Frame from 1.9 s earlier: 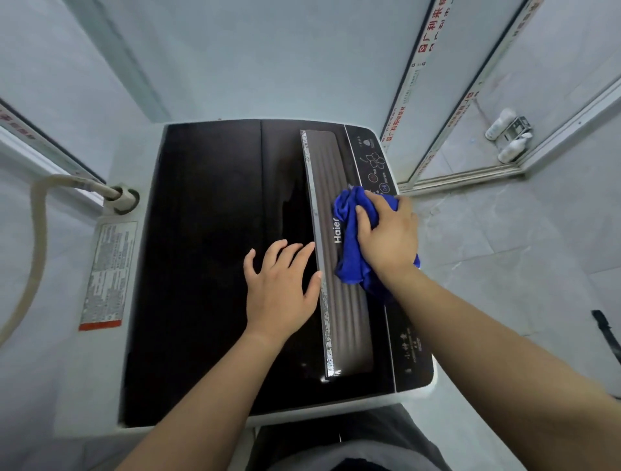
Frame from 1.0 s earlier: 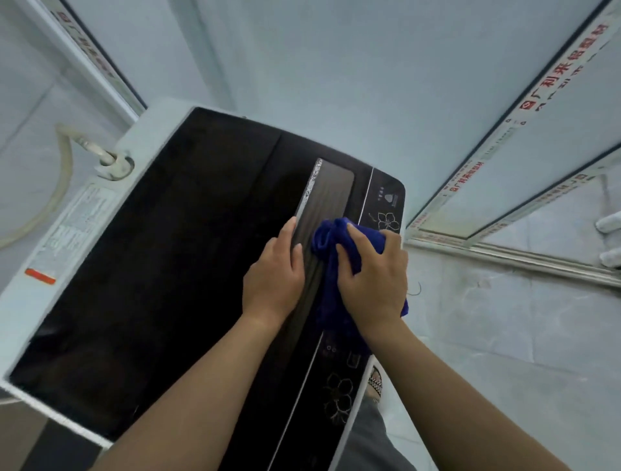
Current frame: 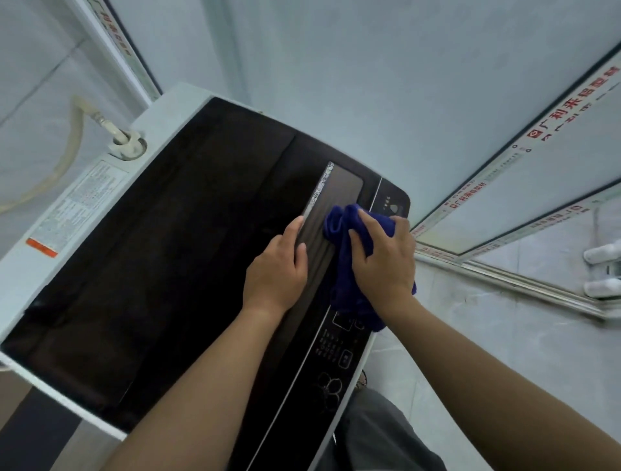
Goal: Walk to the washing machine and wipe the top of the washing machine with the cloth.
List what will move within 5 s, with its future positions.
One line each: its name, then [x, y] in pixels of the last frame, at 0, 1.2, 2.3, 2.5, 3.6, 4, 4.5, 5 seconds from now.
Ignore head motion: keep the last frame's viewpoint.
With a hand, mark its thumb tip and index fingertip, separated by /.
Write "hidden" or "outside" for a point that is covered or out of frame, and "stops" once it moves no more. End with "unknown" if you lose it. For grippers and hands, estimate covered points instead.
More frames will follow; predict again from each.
blue cloth: [363, 260] [345, 161] [352, 264] [334, 317] [371, 286] [384, 238] [315, 397] [336, 372]
left hand: [304, 244]/[301, 215] [325, 223]/[299, 211] [289, 285]/[282, 251] [271, 305]/[271, 272] [296, 294]/[281, 257] [294, 295]/[283, 259] [288, 315]/[284, 270] [267, 357]/[277, 316]
right hand: [354, 233]/[362, 212] [325, 135]/[317, 121] [343, 238]/[349, 216] [322, 287]/[329, 260] [365, 258]/[374, 235] [388, 202]/[397, 190] [327, 361]/[348, 338] [353, 338]/[370, 323]

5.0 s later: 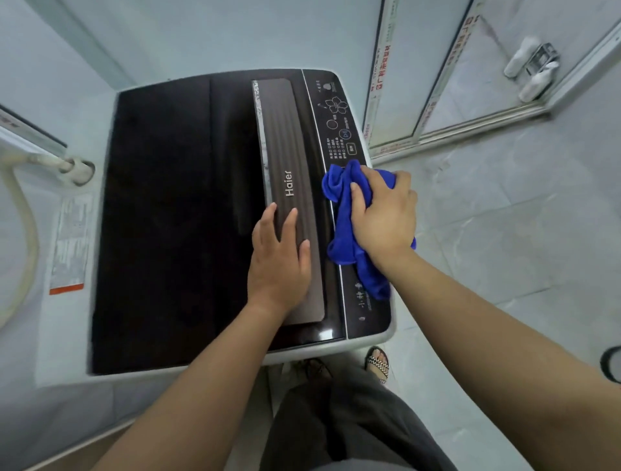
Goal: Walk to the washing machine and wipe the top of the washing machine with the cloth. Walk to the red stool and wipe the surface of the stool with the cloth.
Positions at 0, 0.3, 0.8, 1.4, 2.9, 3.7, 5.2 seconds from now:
blue cloth: [363, 221] [365, 298] [350, 315] [269, 340] [430, 366] outside outside
left hand: [305, 242]/[292, 210] [307, 242]/[294, 209] [238, 295]/[238, 264] [210, 309]/[214, 275] [348, 322]/[335, 277] outside outside
right hand: [358, 183]/[364, 169] [355, 278]/[362, 251] [347, 287]/[354, 263] [264, 305]/[275, 280] [430, 324]/[433, 296] outside unknown

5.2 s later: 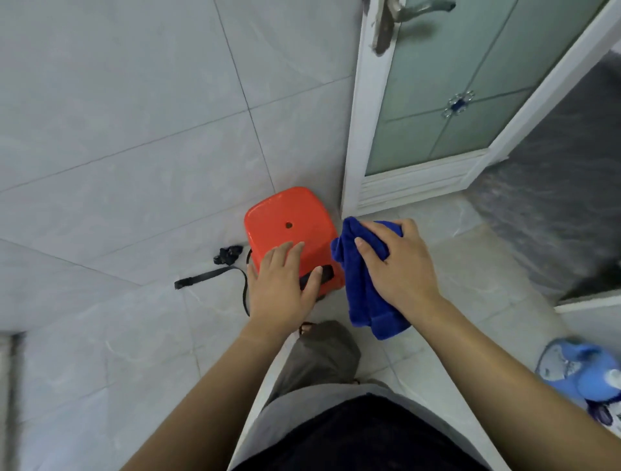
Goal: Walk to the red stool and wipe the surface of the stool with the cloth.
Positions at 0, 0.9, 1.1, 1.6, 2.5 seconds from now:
blue cloth: [369, 276] [281, 154] [286, 159] [295, 203] [298, 194]
left hand: [318, 267]/[301, 243] [249, 169]/[229, 183] [268, 177]/[249, 195] [287, 222]/[274, 238] [281, 207]/[264, 232]
right hand: [360, 237]/[361, 216] [253, 140]/[242, 137] [263, 153]/[249, 153] [278, 202]/[268, 204] [272, 202]/[251, 196]

